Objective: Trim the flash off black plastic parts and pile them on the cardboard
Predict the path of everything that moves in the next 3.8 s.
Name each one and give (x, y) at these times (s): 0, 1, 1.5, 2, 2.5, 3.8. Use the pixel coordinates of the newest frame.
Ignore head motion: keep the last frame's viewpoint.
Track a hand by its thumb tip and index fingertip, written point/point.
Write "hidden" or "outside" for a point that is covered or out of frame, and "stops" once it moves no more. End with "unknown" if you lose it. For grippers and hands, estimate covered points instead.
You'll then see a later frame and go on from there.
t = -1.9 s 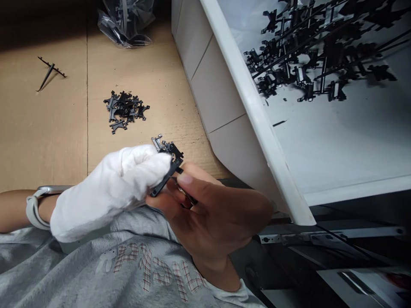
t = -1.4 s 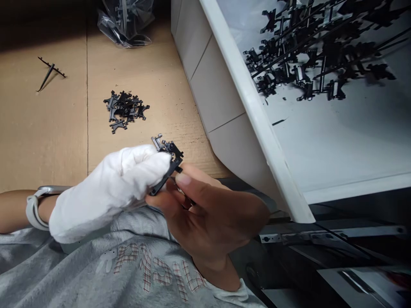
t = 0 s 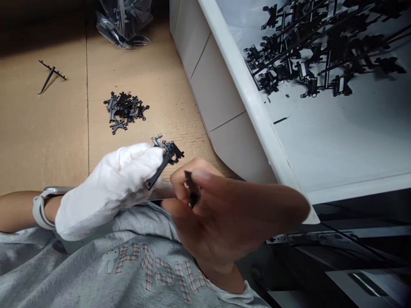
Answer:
small metal trimming knife: hidden (170, 173) (175, 177) (177, 180) (177, 182) (182, 182)
left hand: (172, 157)/(142, 178) (168, 159)/(151, 185) (164, 152)/(139, 174) (167, 159)/(134, 172) (172, 159)/(144, 181) (174, 162)/(135, 182)

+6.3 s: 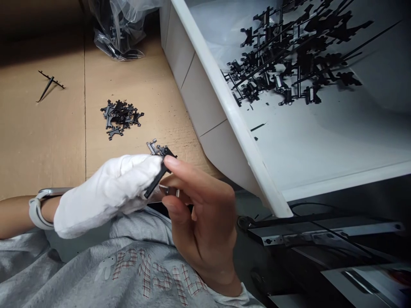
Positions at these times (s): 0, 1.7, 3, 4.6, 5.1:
black plastic forked part: (157, 176) (158, 172) (148, 182) hidden hidden
small metal trimming knife: (172, 191) (179, 185) (158, 188) (180, 161) (176, 156)
left hand: (158, 155)/(158, 188) (147, 182)/(139, 188) (136, 157)/(132, 178) unknown
right hand: (159, 199)/(165, 150) (168, 190)/(158, 158) (148, 192)/(138, 178) (174, 160)/(165, 160) (174, 159)/(167, 158)

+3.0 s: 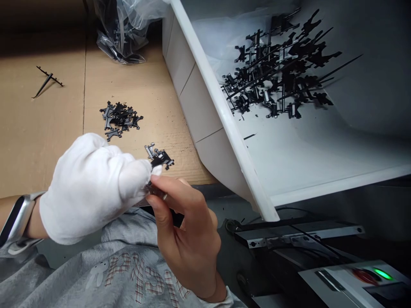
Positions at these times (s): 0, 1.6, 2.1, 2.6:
small metal trimming knife: (158, 192) (176, 165) (173, 160) (196, 191)
right hand: (148, 195)/(139, 181) (170, 163)/(162, 163) (171, 162)/(164, 161) (167, 177)/(157, 163)

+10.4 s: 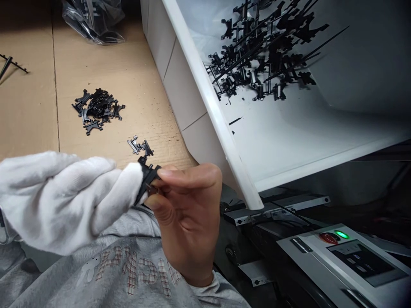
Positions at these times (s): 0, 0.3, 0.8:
left hand: (82, 183)/(115, 185) (82, 187)/(116, 186) (94, 186)/(127, 178)

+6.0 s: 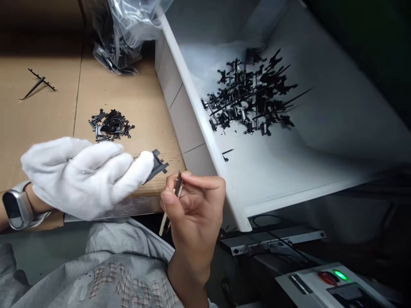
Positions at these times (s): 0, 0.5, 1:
small metal trimming knife: (173, 198) (163, 196) (168, 200)
right hand: (155, 189)/(183, 181) (152, 186)/(180, 171) (157, 172)/(187, 170)

